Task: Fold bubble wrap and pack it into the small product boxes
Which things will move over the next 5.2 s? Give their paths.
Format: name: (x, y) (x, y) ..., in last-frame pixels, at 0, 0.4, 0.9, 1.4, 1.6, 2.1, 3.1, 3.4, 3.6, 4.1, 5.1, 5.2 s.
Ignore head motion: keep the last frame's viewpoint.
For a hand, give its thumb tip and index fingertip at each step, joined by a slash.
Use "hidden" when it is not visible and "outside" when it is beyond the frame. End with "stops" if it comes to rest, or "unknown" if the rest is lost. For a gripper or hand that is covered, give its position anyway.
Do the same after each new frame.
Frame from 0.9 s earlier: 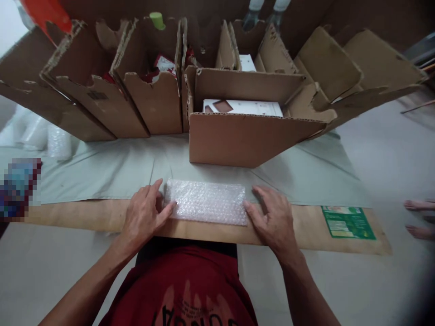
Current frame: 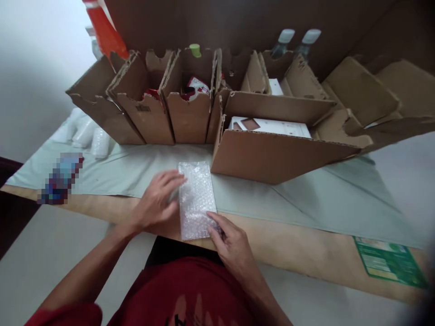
bubble wrap sheet: (197, 199) (197, 198) (199, 197) (197, 193) (198, 196) (196, 188) (220, 231) (229, 233) (244, 239) (330, 231) (398, 106) (365, 119)
left hand: (174, 195)/(190, 179) (185, 229)/(196, 223) (187, 210)/(191, 198) (187, 212)/(188, 198) (182, 216)/(190, 205) (175, 199)/(175, 189) (216, 239)/(214, 219) (225, 240)/(231, 227) (238, 243)/(242, 224) (322, 123)/(337, 136) (283, 137)/(291, 143) (283, 137)/(294, 144)
right hand: (211, 226)/(203, 214) (214, 223)/(211, 212) (209, 212)/(206, 193) (208, 216)/(196, 210) (207, 212)/(198, 205) (205, 199)/(197, 190) (231, 225)/(227, 214) (243, 245)/(234, 218) (269, 249)/(252, 224) (352, 238)/(349, 189) outside (395, 113)/(389, 112)

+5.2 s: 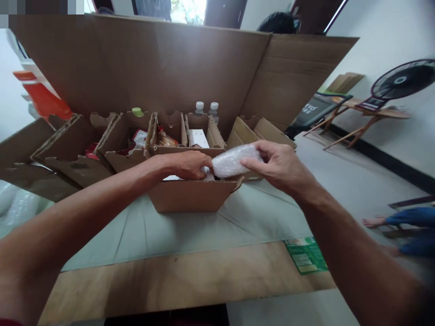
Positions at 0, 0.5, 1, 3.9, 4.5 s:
bubble wrap sheet: (235, 161) (223, 168) (220, 176) (241, 158) hidden
cardboard box with white product carton: (192, 187) (192, 187) (192, 187) (250, 185) (240, 158)
left hand: (202, 174)/(213, 176) (201, 173)/(214, 174) (200, 172)/(214, 175) (271, 280)/(263, 227) (267, 217)/(259, 189)
right hand: (242, 159)/(244, 156) (218, 171)/(225, 169) (218, 170)/(218, 173) (293, 186)/(255, 172) (294, 185)/(265, 179)

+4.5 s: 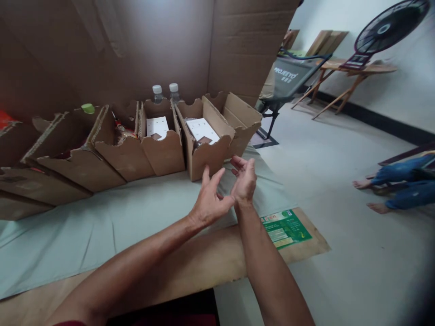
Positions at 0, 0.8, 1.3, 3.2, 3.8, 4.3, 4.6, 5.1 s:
cardboard box with white product carton: (204, 140) (204, 131) stops
cardboard box with white product carton: (162, 138) (154, 137) (164, 187) (127, 198) (94, 196) (110, 196) (103, 193) (112, 183)
left hand: (232, 196)/(225, 169) (137, 264)/(145, 251) (124, 260)/(127, 240) (105, 236)/(102, 223) (101, 234)/(99, 218) (93, 230)/(85, 215) (96, 227)/(91, 218) (88, 219)/(86, 206)
right hand: (256, 158)/(233, 157) (161, 150)/(155, 131) (191, 222)/(183, 223) (173, 229)/(174, 208) (94, 221)/(126, 197) (148, 180)/(148, 167) (146, 215)/(153, 198) (155, 213)/(162, 197)

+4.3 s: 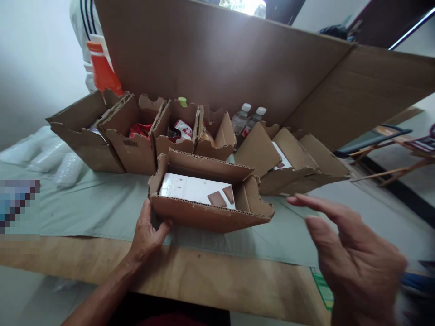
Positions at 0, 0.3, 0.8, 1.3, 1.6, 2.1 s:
cardboard box with white product carton: (204, 195) (201, 190) (200, 181) (205, 179) stops
bubble wrap piece: (69, 169) (69, 169) (69, 169) (69, 169) (65, 163) (124, 228)
left hand: (169, 215)/(161, 198) (168, 212)/(162, 201) (164, 203)/(159, 188) (133, 220)/(133, 202) (68, 176)/(59, 168) (137, 268)/(134, 248)
right hand: (294, 210)/(285, 195) (227, 225)/(228, 209) (219, 222)/(222, 207) (172, 289)/(168, 271) (149, 281)/(137, 280) (174, 255)/(173, 240)

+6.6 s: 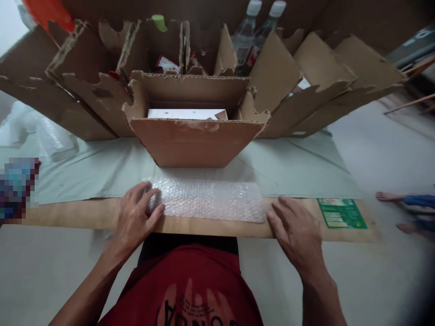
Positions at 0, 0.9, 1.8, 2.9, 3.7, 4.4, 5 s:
long bubble wrap strip: (207, 199) (150, 203) (137, 179) (131, 187) (138, 208) (157, 213) (202, 227)
left hand: (159, 202)/(158, 191) (109, 159)/(115, 147) (129, 207)/(120, 186) (130, 221)/(130, 206) (132, 213)/(126, 198) (153, 224)/(156, 209) (193, 233)/(199, 226)
right hand: (270, 213)/(268, 201) (182, 244)/(173, 230) (165, 220)/(162, 192) (150, 209)/(141, 208) (157, 215)/(151, 204) (168, 230)/(171, 200) (214, 223)/(208, 215)

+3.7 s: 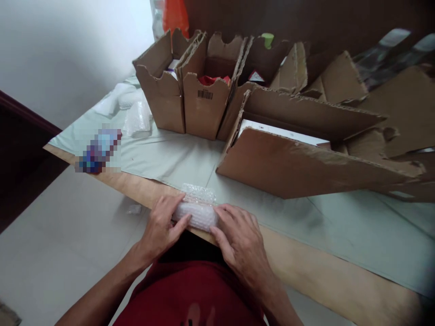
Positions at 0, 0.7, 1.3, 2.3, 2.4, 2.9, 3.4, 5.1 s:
cardboard box with white product carton: (299, 149) (299, 149) (299, 149) (299, 149) (299, 149) (299, 149) (308, 213) (324, 218)
long bubble wrap strip: (196, 210) (218, 226) (260, 262) (352, 161) (342, 164) (357, 199) (375, 240) hidden
left hand: (187, 212)/(188, 195) (210, 234)/(215, 220) (250, 264)/(253, 258) (235, 203)/(241, 202) (235, 203)/(241, 203) (220, 176)/(211, 152) (236, 219)/(227, 200) (275, 315)/(274, 251)
right hand: (214, 226)/(210, 212) (232, 250)/(237, 219) (279, 266)/(269, 252) (367, 150)/(355, 154) (354, 153)/(340, 161) outside/(419, 201) (340, 250)/(335, 243) (395, 232)/(391, 203)

